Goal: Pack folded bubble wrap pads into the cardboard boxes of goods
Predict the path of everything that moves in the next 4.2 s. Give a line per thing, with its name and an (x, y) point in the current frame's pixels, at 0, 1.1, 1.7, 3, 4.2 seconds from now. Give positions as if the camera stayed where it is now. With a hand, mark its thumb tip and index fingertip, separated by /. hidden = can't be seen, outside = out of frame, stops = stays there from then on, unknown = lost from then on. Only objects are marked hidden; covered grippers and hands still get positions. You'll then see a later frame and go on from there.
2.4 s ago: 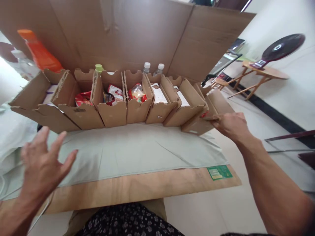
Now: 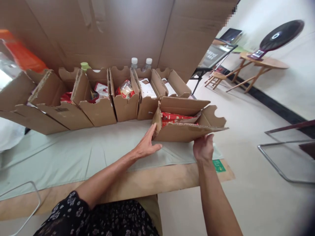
cardboard box with red snack packets: (187, 122) (179, 118) (181, 125) (161, 114) (161, 114)
left hand: (163, 147)/(156, 123) (141, 153)/(140, 130) (145, 157)/(139, 133) (95, 127)/(97, 118) (37, 176)/(35, 159)
right hand: (215, 134)/(199, 124) (182, 131)/(182, 122) (176, 141)/(179, 135) (133, 145)/(137, 141) outside/(5, 138)

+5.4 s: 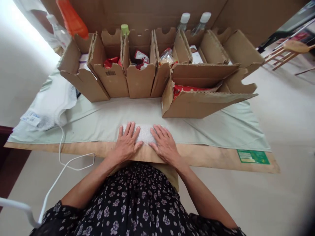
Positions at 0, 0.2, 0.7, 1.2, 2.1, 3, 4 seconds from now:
bubble wrap sheet: (146, 134) (152, 136) (156, 137) (154, 138) (146, 135) (146, 131) (145, 135)
left hand: (140, 140)/(140, 128) (140, 139)/(140, 126) (144, 139)/(145, 127) (135, 134)/(139, 125) (130, 136)/(139, 126) (137, 145)/(138, 136) (140, 146)/(142, 141)
right hand: (150, 141)/(149, 129) (168, 140)/(169, 129) (166, 140)/(164, 130) (180, 138)/(175, 132) (149, 155)/(144, 155) (156, 151)/(152, 146) (152, 144)/(147, 142)

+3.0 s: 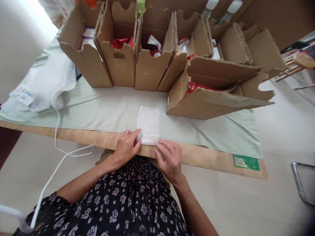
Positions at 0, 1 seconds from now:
right hand: (157, 147)/(154, 141) (154, 140)/(149, 137)

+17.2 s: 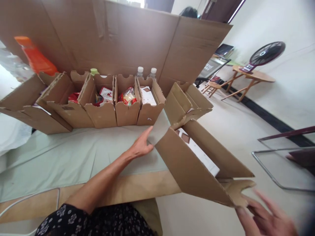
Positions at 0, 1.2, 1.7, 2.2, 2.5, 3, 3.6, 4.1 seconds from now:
cardboard box with white carton: (202, 161) (132, 125) stops
long bubble wrap sheet: hidden outside outside (30, 165) (103, 176) (93, 166) (85, 158) (81, 158)
left hand: (152, 145)/(153, 127) (91, 166)/(95, 154) (98, 165)/(100, 155) (58, 158)/(77, 147) (72, 160)/(83, 154) (80, 150)/(66, 137) (82, 180)/(82, 163) (81, 191)/(87, 178)
right hand: (233, 203)/(250, 190) (94, 162)/(88, 161) outside (61, 160)/(62, 165) (143, 175)/(144, 181) (113, 196)/(107, 198) (102, 176)/(99, 166) (97, 180)/(91, 179)

